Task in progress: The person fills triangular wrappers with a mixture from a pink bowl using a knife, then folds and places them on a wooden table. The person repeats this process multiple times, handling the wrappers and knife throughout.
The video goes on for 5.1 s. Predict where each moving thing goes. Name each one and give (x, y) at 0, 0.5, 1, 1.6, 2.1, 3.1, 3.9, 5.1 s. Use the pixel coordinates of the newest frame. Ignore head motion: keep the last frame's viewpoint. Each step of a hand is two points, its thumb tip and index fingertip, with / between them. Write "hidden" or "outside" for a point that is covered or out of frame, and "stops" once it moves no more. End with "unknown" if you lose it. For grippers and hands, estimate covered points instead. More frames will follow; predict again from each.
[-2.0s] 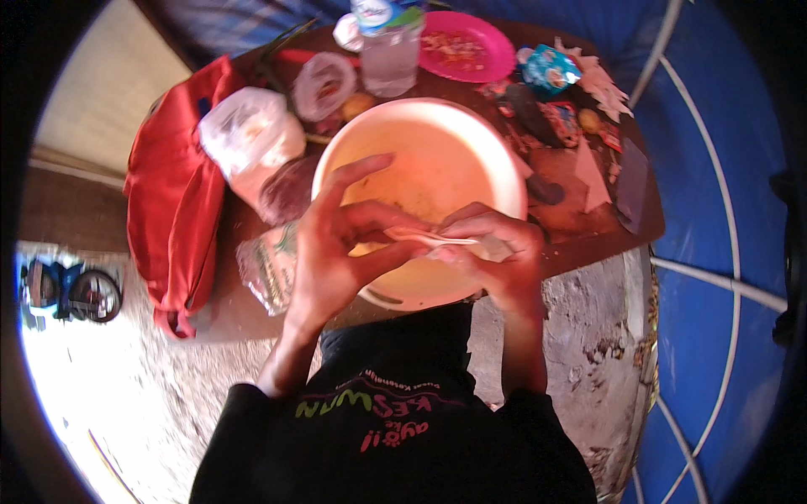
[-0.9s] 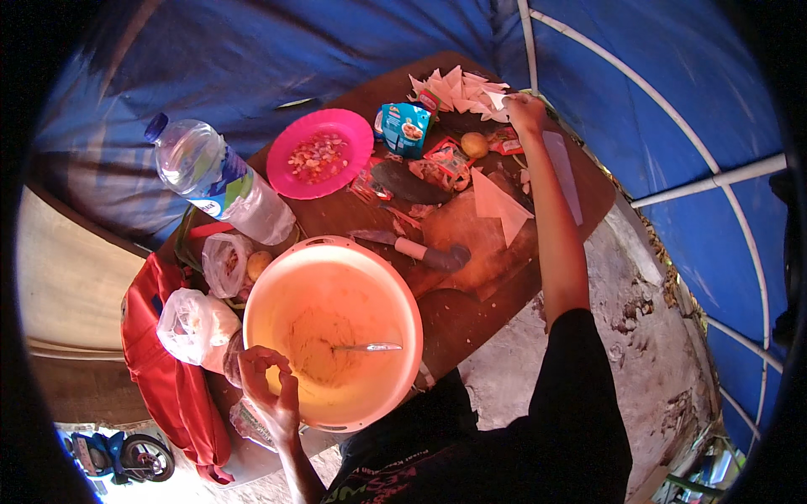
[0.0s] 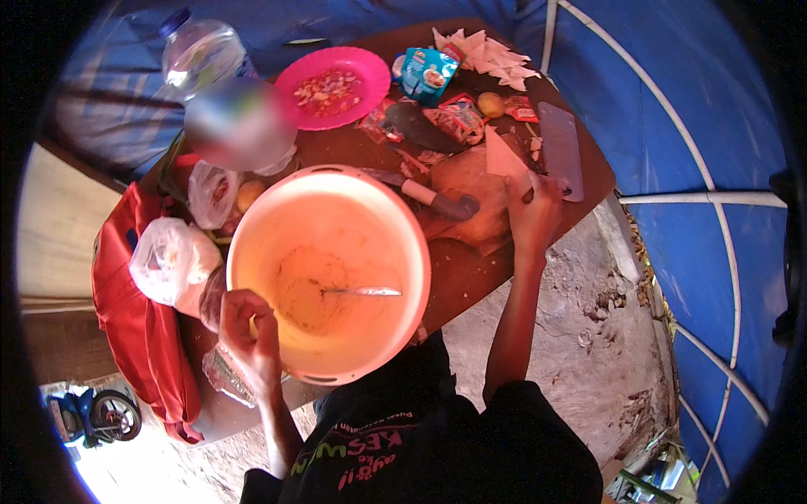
triangular wrapper: (520, 184) (525, 172) (242, 328) (186, 322) (241, 288) (215, 298) (258, 289) (265, 285)
kitchen knife: (411, 189) (411, 189) (426, 195) (467, 184) (328, 313) (400, 285) (355, 308) (369, 303)
left hand: (265, 317)/(260, 303) (271, 296)/(266, 277) (214, 328)/(219, 318) (170, 339)/(172, 318) (221, 305)/(233, 283) (198, 312)/(227, 294) (240, 289)/(259, 251) (241, 288)/(271, 248)
right hand: (511, 181)/(531, 175) (542, 178)/(535, 165) (408, 196)/(408, 183) (482, 226)/(486, 198) (348, 316)/(337, 297) (435, 280)/(410, 277) (378, 331)/(361, 298) (372, 323)/(371, 292)

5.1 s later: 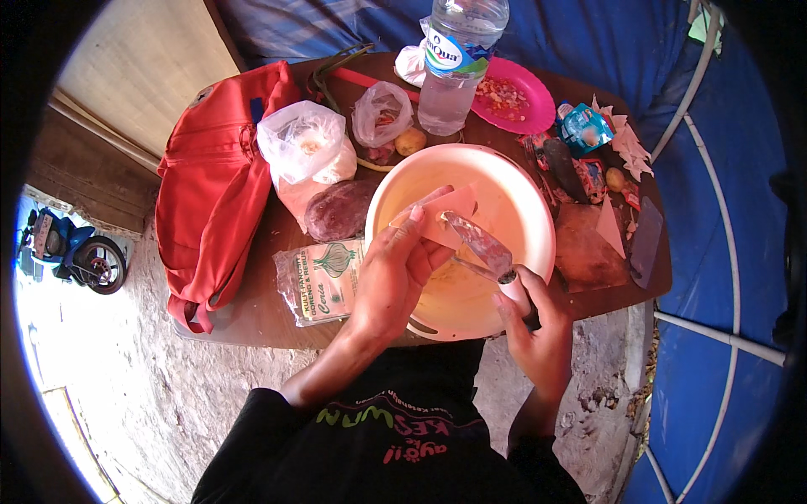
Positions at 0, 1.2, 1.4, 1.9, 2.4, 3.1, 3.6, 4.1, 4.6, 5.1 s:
triangular wrapper: (448, 214) (445, 224) (445, 229) (417, 212) (463, 236) (410, 212) (393, 193) (380, 192) (418, 200) (424, 204)
kitchen knife: (507, 277) (493, 269) (498, 267) (549, 263) (528, 240) (503, 247) (454, 282) (465, 291) (497, 272) (503, 281)
left hand: (417, 204)/(449, 190) (412, 214)/(447, 197) (413, 215)/(449, 199) (376, 205)/(415, 183) (427, 227)/(464, 210) (383, 211)/(404, 204) (378, 211)/(390, 196) (368, 211)/(378, 191) (410, 212)/(421, 194) (413, 221)/(427, 210)
right hand: (500, 295)/(513, 269) (490, 287)/(496, 258) (495, 285)/(502, 255) (536, 278)/(546, 258) (489, 256)/(500, 256) (501, 274)/(509, 240) (469, 290)/(463, 280) (484, 298)/(472, 294) (504, 292)/(510, 260) (509, 300)/(512, 268)

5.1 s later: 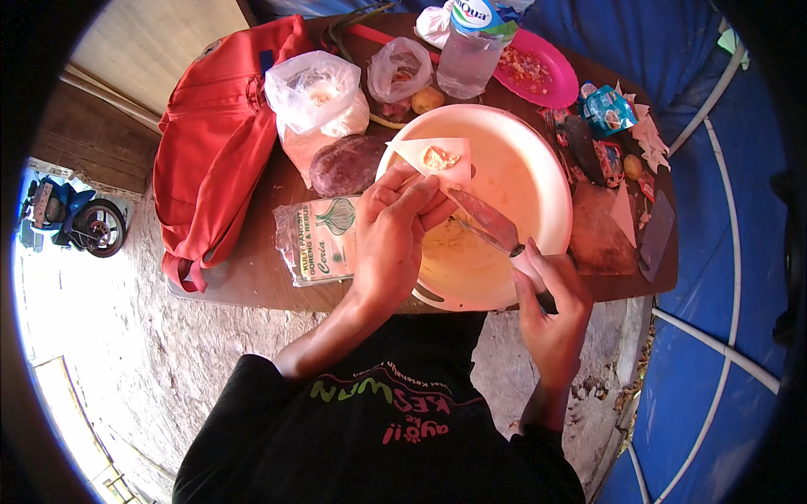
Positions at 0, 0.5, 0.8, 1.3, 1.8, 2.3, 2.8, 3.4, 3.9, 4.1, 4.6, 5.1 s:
triangular wrapper: (441, 161) (424, 137) (411, 138) (411, 135) (425, 162) (409, 147) (409, 148) (398, 151) (449, 206) (452, 206) (435, 183) (414, 148)
kitchen knife: (517, 252) (494, 246) (460, 242) (460, 252) (536, 233) (508, 242) (447, 246) (477, 222) (526, 205) (527, 206) (550, 216) (473, 247)
left hand: (428, 178)/(444, 168) (414, 146)/(424, 128) (400, 149)/(407, 125) (397, 151)/(401, 124) (405, 160)/(425, 142) (393, 147)/(406, 126) (388, 152)/(400, 127) (380, 151)/(395, 128) (432, 188)/(452, 177) (435, 194)/(455, 184) (414, 171)/(436, 156) (392, 146)/(396, 116)
right hand: (521, 273)/(528, 239) (501, 258)/(504, 239) (470, 244)/(467, 227) (470, 253)/(460, 254) (553, 239)/(536, 224) (521, 248)/(509, 228) (455, 255)/(450, 242) (481, 227)/(472, 218) (533, 236)/(527, 200) (535, 238)/(524, 202) (555, 224)/(555, 199) (489, 260)/(484, 247)

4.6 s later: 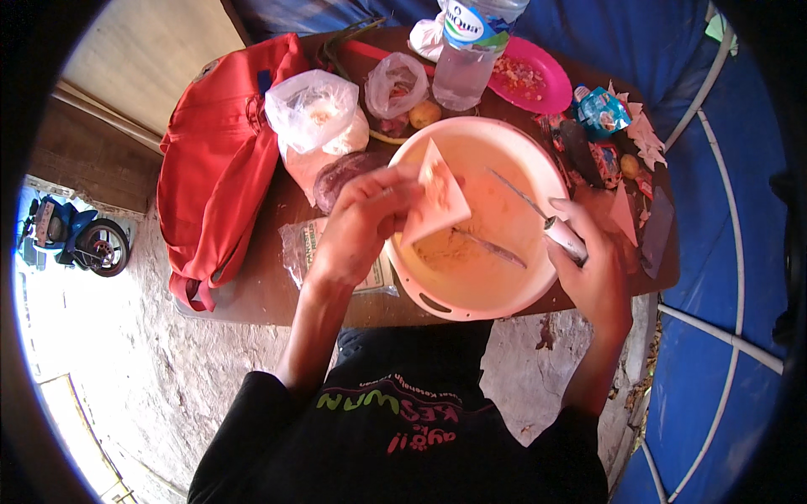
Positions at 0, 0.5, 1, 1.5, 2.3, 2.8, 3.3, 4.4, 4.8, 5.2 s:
triangular wrapper: (436, 198) (414, 164) (395, 163) (409, 162) (402, 158) (404, 159) (406, 169) (405, 163) (422, 165) (421, 162)
kitchen knife: (550, 223) (477, 257) (476, 272) (512, 237) (496, 245) (466, 263) (529, 240) (524, 231) (476, 263) (477, 276)
left hand: (416, 186)/(436, 170) (393, 163)/(395, 133) (371, 170)/(361, 140) (388, 164)/(404, 142) (382, 162)/(396, 144) (383, 162)/(397, 140) (387, 170)/(395, 143) (383, 170)/(387, 140) (401, 167)/(401, 140) (397, 168)/(398, 142)
right hand: (555, 231)/(554, 206) (492, 269)/(487, 256) (488, 280)/(475, 267) (521, 256)/(512, 225) (509, 257)/(499, 236) (476, 271)/(463, 256) (527, 255)/(516, 227) (532, 246)/(518, 219) (490, 267)/(473, 259) (488, 281)/(470, 268)

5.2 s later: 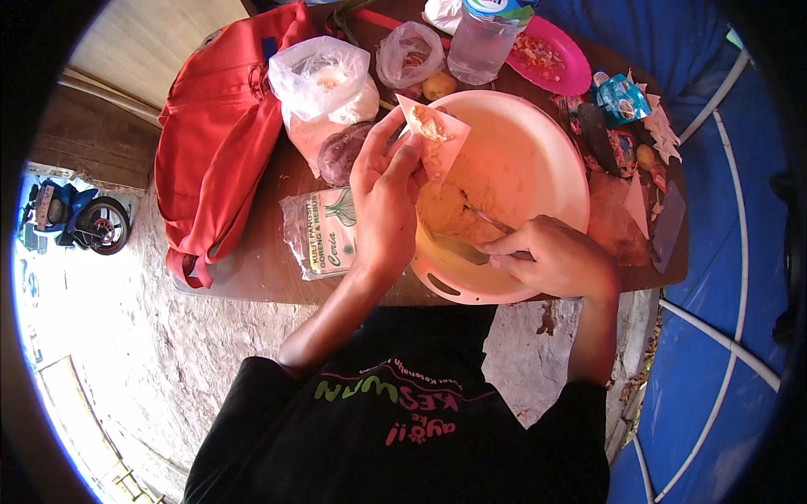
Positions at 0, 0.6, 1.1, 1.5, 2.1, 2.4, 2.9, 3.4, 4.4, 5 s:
triangular wrapper: (435, 134) (446, 155) (459, 174) (420, 144) (474, 167) (507, 180) (502, 180) (512, 196) (521, 211) (520, 232)
kitchen knife: (488, 257) (550, 193) (552, 194) (630, 222) (594, 182) stops
left hand: (410, 138)/(411, 112) (423, 154)/(432, 123) (438, 169)/(452, 139) (400, 142)/(418, 114) (456, 164)/(466, 134) (481, 178)/(490, 146) (476, 168)/(491, 150) (490, 182)/(504, 175) (498, 202)/(511, 188) (500, 248)/(513, 218)
right hand: (500, 263)/(481, 249) (556, 219)/(550, 185) (562, 223)/(551, 189) (623, 231)/(632, 206) (596, 193)/(613, 175) (524, 222)/(533, 203) (521, 214)/(533, 206) (529, 216)/(539, 208) (501, 236)/(528, 198) (504, 248)/(528, 225)

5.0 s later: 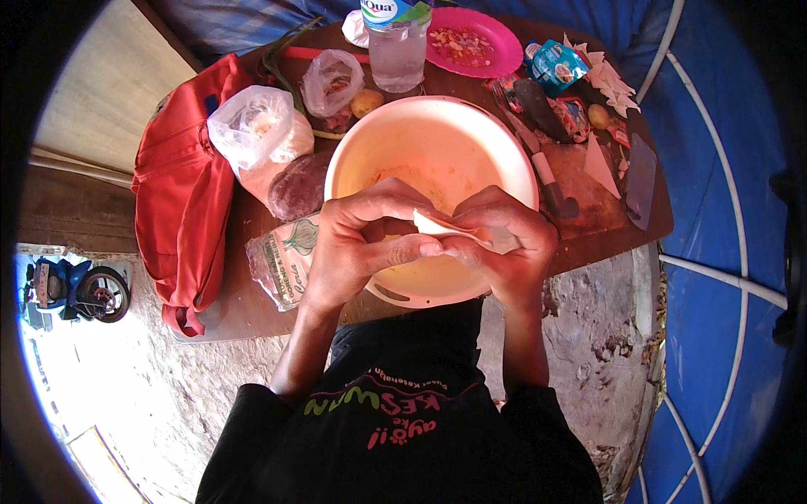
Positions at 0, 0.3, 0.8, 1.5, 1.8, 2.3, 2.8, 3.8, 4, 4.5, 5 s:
triangular wrapper: (448, 227) (433, 229) (325, 175) (378, 187) (379, 188) (364, 181) (370, 223) (376, 243) (376, 245) (333, 194) (404, 211)
kitchen knife: (538, 157) (538, 157) (544, 161) (458, 260) (455, 265) (463, 256) (513, 229) (502, 246) (515, 251) (556, 177) hidden
left hand: (431, 247)/(435, 215) (418, 245)/(421, 220) (332, 182)/(337, 168) (384, 195)/(377, 177) (386, 194)/(379, 179) (375, 190)/(371, 173) (386, 234)/(387, 204) (399, 247)/(400, 234) (400, 250)/(403, 239) (359, 198)/(364, 184) (425, 231)/(403, 152)
right hand: (438, 246)/(454, 219) (457, 245)/(476, 207) (553, 182)/(562, 172) (487, 248)/(479, 242) (486, 254)/(477, 252) (500, 246)/(487, 244) (554, 245)/(548, 212) (545, 255)/(537, 227) (559, 262)/(550, 232) (573, 198)/(577, 185) (516, 192)/(521, 169)

